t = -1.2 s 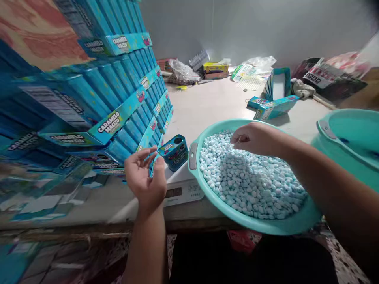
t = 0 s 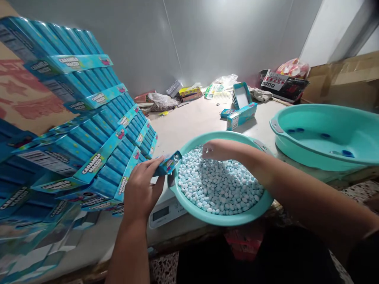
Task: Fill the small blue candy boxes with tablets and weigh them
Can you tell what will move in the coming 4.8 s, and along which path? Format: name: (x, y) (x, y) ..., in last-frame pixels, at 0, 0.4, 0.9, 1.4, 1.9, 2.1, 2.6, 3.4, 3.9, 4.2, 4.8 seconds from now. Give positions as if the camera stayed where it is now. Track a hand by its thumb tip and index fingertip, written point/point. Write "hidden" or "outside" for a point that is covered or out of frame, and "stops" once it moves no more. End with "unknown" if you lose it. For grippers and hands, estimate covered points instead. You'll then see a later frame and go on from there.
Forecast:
small blue candy box: (169, 164) (155, 174) (154, 176) (154, 176) (154, 176) (154, 176) (155, 175) (155, 165) (154, 171) (152, 177) (151, 178)
left hand: (165, 172)/(166, 158) (160, 175)/(143, 165) (150, 177)/(136, 170) (145, 178)/(132, 172) (147, 176)/(138, 171) (148, 175)/(140, 171) (159, 174)/(144, 167) (163, 179)/(171, 173) (160, 178)/(144, 166) (153, 178)/(142, 165) (146, 175)/(144, 170)
right hand: (203, 157)/(205, 157) (203, 160)/(205, 159) (208, 174)/(206, 161) (212, 164)/(210, 165) (209, 160)/(209, 162) (208, 158)/(208, 160) (209, 156)/(208, 158) (205, 157)/(203, 157) (204, 163)/(204, 160) (200, 174)/(203, 164) (207, 170)/(207, 165)

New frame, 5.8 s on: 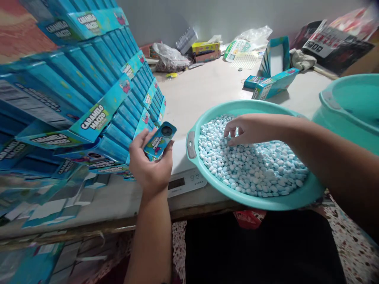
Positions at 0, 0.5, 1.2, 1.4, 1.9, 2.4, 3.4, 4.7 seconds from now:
small blue candy box: (159, 141) (170, 131) (169, 143) (170, 143) (170, 143) (167, 144) hidden hidden
left hand: (173, 144)/(148, 127) (183, 150)/(191, 142) (170, 140)/(154, 130) (165, 138)/(153, 130) (159, 138)/(150, 131) (175, 142)/(158, 131) unknown

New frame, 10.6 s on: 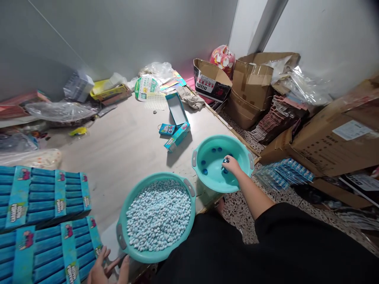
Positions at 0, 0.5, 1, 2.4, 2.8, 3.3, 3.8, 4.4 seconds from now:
handful of blue round caps: (226, 162) (223, 163) (186, 214) (171, 235) (129, 250) outside (139, 259) outside
right hand: (221, 160)/(222, 161) (217, 167)/(220, 165) (182, 222)/(182, 214) (156, 245)/(169, 231) (110, 271)/(130, 243) outside (120, 281)/(137, 256) outside/(164, 270)

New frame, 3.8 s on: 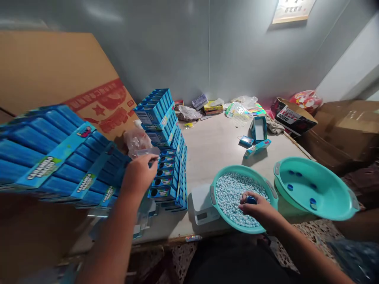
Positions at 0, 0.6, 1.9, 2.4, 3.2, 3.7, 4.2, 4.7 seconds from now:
handful of blue round caps: (251, 200) (267, 230) (237, 207) (239, 201) (237, 204) (221, 210) (213, 208) (222, 192)
left hand: (158, 159)/(159, 155) (165, 162)/(166, 160) (236, 208)/(241, 203) (233, 203)/(239, 196) (235, 204)/(239, 201) (215, 210)/(216, 207) (204, 207)/(208, 207) (157, 161)/(154, 164)
right hand: (239, 204)/(244, 200) (250, 223)/(260, 225) (237, 215)/(234, 212) (233, 210)/(227, 203) (234, 213)/(225, 203) (219, 219)/(208, 213) (209, 213)/(201, 208) (216, 191)/(214, 195)

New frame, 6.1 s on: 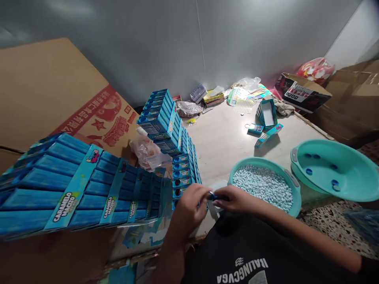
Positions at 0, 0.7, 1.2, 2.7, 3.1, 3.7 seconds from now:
handful of blue round caps: (218, 197) (241, 181) (221, 191) hidden (210, 194) (205, 191)
left hand: (205, 196)/(212, 191) (178, 185)/(169, 179) (206, 190)/(206, 180) (180, 188)/(172, 184) (218, 194)/(219, 186) (188, 200)/(186, 198)
right hand: (214, 203)/(213, 205) (233, 181)/(231, 183) (217, 195)/(222, 199) (233, 176)/(231, 179) (210, 174)/(203, 181) (201, 194)/(203, 187)

